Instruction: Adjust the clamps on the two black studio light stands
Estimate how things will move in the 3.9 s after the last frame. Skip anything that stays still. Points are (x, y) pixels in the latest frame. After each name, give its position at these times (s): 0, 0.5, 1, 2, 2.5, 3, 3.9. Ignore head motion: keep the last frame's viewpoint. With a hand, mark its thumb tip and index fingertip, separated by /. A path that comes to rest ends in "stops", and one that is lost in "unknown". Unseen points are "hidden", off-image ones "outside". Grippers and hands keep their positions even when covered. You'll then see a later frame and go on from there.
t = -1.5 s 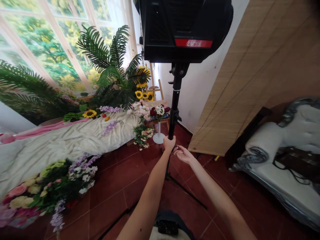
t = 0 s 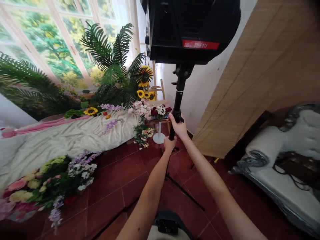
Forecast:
black light stand with boxy red-labelled studio light: (179, 94) (182, 83) (175, 123) stops
left hand: (176, 137)/(175, 140) (178, 145)/(174, 142) (174, 148)/(173, 141) (177, 145)/(173, 143) stops
right hand: (171, 115)/(173, 114) (172, 107)/(173, 108) (168, 134)/(170, 134) (180, 153)/(179, 153) (180, 149)/(179, 154) (179, 150)/(179, 150) (179, 149)/(179, 151)

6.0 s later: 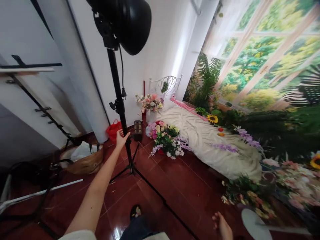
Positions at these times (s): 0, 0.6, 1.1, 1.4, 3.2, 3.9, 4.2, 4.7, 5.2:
black light stand with dome lamp: (119, 97) (125, 97) (130, 98) (130, 98) (128, 98) (123, 95) (127, 88) (125, 113) (126, 122)
left hand: (130, 133)/(124, 130) (128, 130)/(127, 134) (126, 130)/(127, 133) (126, 130)/(126, 133) (126, 130)/(127, 133) (127, 130)/(127, 134) (128, 134)/(126, 134) (127, 141)/(125, 138) (127, 142)/(125, 138)
right hand: (219, 210)/(216, 215) (144, 156)/(145, 157) (132, 139)/(129, 137) (131, 139)/(130, 136) (132, 141)/(130, 138) (111, 108)/(115, 104) unknown

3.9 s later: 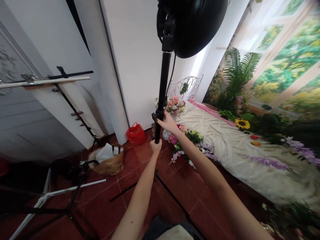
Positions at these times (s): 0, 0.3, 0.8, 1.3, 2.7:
black light stand with dome lamp: (162, 101) (163, 93) (160, 121) (159, 131) (159, 130)
left hand: (160, 139)/(160, 143) (162, 144)/(160, 144) (160, 151)/(157, 147) stops

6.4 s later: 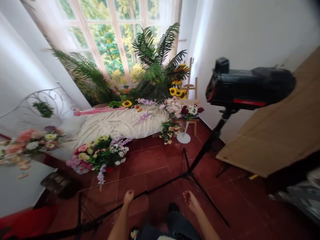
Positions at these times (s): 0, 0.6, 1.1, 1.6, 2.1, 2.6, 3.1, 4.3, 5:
black light stand with boxy red-labelled studio light: (222, 122) (219, 120) (218, 120) (218, 120) (218, 120) (219, 121) (233, 99) (233, 95) (230, 95)
left hand: (142, 183)/(141, 184) (223, 140)/(218, 138) (223, 139)/(219, 140) (225, 139)/(220, 140) (223, 139)/(217, 138) (219, 141)/(217, 137) (220, 140)/(216, 137) (221, 138)/(217, 138) (222, 138)/(217, 139)
right hand: (188, 190)/(188, 192) (223, 145)/(224, 149) (220, 146)/(220, 149) (224, 145)/(219, 151) (222, 156)/(221, 155) (211, 137)/(211, 134) (217, 122)/(216, 124) (224, 132)/(225, 127) (223, 146)/(222, 152)

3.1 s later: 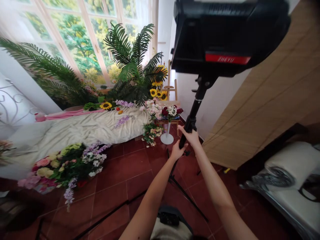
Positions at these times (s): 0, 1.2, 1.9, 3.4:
right hand: (180, 127)/(181, 129) (187, 138)/(189, 132) (190, 151)/(190, 158) (190, 149)/(186, 155)

